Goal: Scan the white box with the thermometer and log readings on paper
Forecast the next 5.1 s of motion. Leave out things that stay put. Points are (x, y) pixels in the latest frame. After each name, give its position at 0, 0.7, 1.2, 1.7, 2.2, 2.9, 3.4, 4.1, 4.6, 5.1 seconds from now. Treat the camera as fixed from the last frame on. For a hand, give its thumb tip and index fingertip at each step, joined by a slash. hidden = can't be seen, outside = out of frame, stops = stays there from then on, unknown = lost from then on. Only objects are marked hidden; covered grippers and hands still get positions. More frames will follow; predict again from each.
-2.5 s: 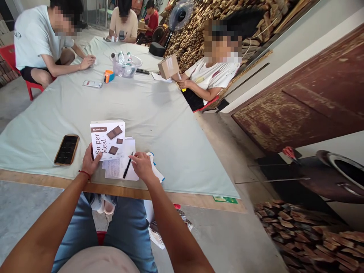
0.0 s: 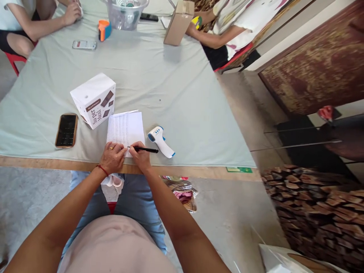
white Super Meal box: (94, 100) (94, 100) (94, 100) (94, 100) (94, 100) (94, 100) (94, 100) (88, 103) (106, 123) (107, 123)
white and blue infrared thermometer: (161, 141) (161, 141) (161, 141) (161, 141) (161, 141) (161, 141) (161, 141) (161, 141) (161, 141) (148, 137)
black pen: (144, 149) (145, 149) (145, 149) (145, 149) (145, 149) (148, 151) (136, 145) stops
left hand: (124, 155)/(129, 150) (124, 156)/(130, 150) (124, 155)/(129, 150) (124, 155)/(128, 150) (123, 155)/(128, 150) (124, 155)/(127, 152) (118, 151)/(118, 154) (96, 123)/(85, 118) (96, 133)/(95, 125) (96, 134)/(95, 127)
right hand: (131, 147)/(131, 150) (132, 147)/(132, 149) (132, 147)/(132, 149) (134, 147)/(133, 149) (134, 147)/(133, 150) (136, 145)/(135, 147) (143, 144)/(136, 134) (131, 151)/(132, 140) (137, 147)/(140, 137) (141, 144)/(139, 142)

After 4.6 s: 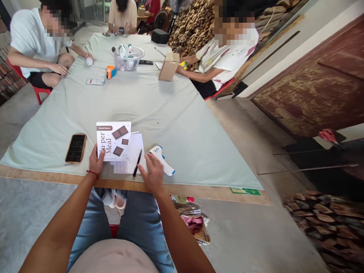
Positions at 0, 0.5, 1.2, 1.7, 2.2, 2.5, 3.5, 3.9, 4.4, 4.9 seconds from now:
white Super Meal box: (113, 141) (115, 141) (113, 140) (113, 140) (113, 140) (112, 139) (99, 134) stops
white and blue infrared thermometer: (162, 160) (149, 154) (120, 161) (120, 161) (124, 159) (159, 155) (154, 151) (158, 156) stops
black pen: (137, 163) (137, 163) (137, 163) (137, 163) (137, 163) (137, 163) (137, 163) (138, 163) (144, 169) (144, 170)
left hand: (104, 149)/(103, 143) (104, 150)/(103, 144) (104, 151)/(103, 144) (103, 151)/(103, 144) (103, 150)/(102, 144) (103, 149)/(102, 143) (97, 149)/(88, 141) (104, 149)/(86, 141) (132, 177)/(134, 170) (131, 176)/(133, 174)
right hand: (140, 164)/(143, 155) (143, 161)/(142, 159) (113, 163)/(115, 171) (114, 163)/(115, 173) (117, 162)/(118, 168) (148, 157)/(148, 163) (155, 156)/(159, 149) (139, 162)/(137, 155) (143, 160)/(138, 158) (137, 166)/(137, 168)

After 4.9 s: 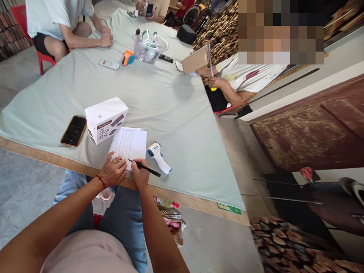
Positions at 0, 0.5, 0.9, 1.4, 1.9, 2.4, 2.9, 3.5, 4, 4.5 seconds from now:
white and blue infrared thermometer: (159, 157) (159, 157) (159, 157) (159, 157) (159, 157) (159, 157) (159, 157) (159, 157) (159, 157) (153, 152)
black pen: (145, 168) (144, 167) (144, 167) (144, 167) (145, 168) (146, 167) (146, 167) (146, 168) (137, 159) (138, 156)
left hand: (127, 170)/(128, 169) (126, 170)/(128, 168) (126, 170)/(128, 167) (127, 170)/(128, 167) (126, 170)/(129, 167) (127, 170)/(128, 167) (126, 170)/(128, 167) (126, 170)/(128, 167) (119, 161)/(117, 166) (103, 137)/(89, 124)
right hand: (135, 162)/(134, 164) (134, 163)/(133, 165) (134, 163)/(133, 166) (134, 163)/(134, 166) (134, 163)/(134, 166) (135, 163)/(134, 165) (135, 163)/(134, 166) (135, 163)/(134, 166) (144, 158)/(137, 149) (153, 161)/(158, 154)

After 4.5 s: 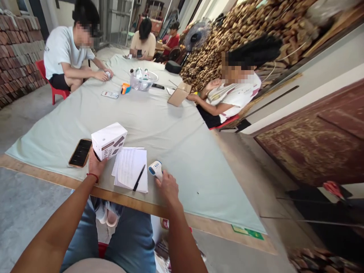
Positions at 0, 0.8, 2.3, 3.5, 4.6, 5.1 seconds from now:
white Super Meal box: (109, 141) (114, 149) (115, 147) (106, 140) (112, 141) (112, 141)
white and blue infrared thermometer: (156, 171) (124, 151) (151, 173) (159, 180) stops
black pen: (139, 177) (139, 177) (139, 177) (139, 177) (148, 183) (152, 189)
left hand: (108, 157)/(96, 146) (104, 158)/(104, 151) (105, 156)/(105, 149) (107, 156)/(95, 145) (130, 192)/(131, 185) (130, 193)/(132, 186)
right hand: (158, 179)/(162, 172) (120, 156)/(120, 164) (145, 175)/(143, 181) (146, 175)/(145, 170) (140, 177)/(138, 176) (138, 181)/(139, 184)

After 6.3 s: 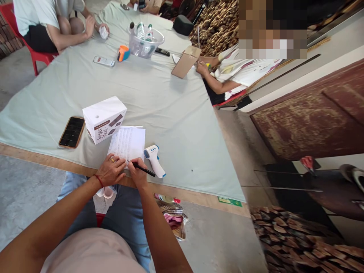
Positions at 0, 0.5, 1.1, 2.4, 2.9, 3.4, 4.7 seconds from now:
black pen: (142, 168) (142, 168) (142, 168) (144, 169) (143, 168) (144, 168) (140, 152)
right hand: (131, 162)/(131, 165) (131, 162)/(131, 165) (131, 162)/(131, 166) (133, 162)/(133, 165) (132, 162)/(133, 165) (133, 162)/(133, 165) (150, 158)/(157, 151)

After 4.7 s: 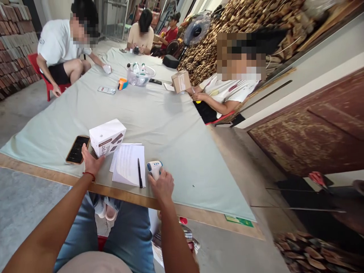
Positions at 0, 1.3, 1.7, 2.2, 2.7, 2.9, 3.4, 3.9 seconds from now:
white Super Meal box: hidden (117, 150) (117, 150) (117, 149) (117, 148) (115, 142) (104, 125) (106, 126)
white and blue infrared thermometer: (155, 170) (128, 153) (128, 153) (128, 153) (159, 171) (169, 176) (165, 175) (154, 163)
right hand: (152, 173)/(159, 167) (124, 159)/(122, 163) (124, 159)/(121, 162) (123, 160)/(120, 162) (154, 176)/(150, 179) (163, 179)/(159, 181) (160, 178)/(158, 174) (152, 169)/(156, 164)

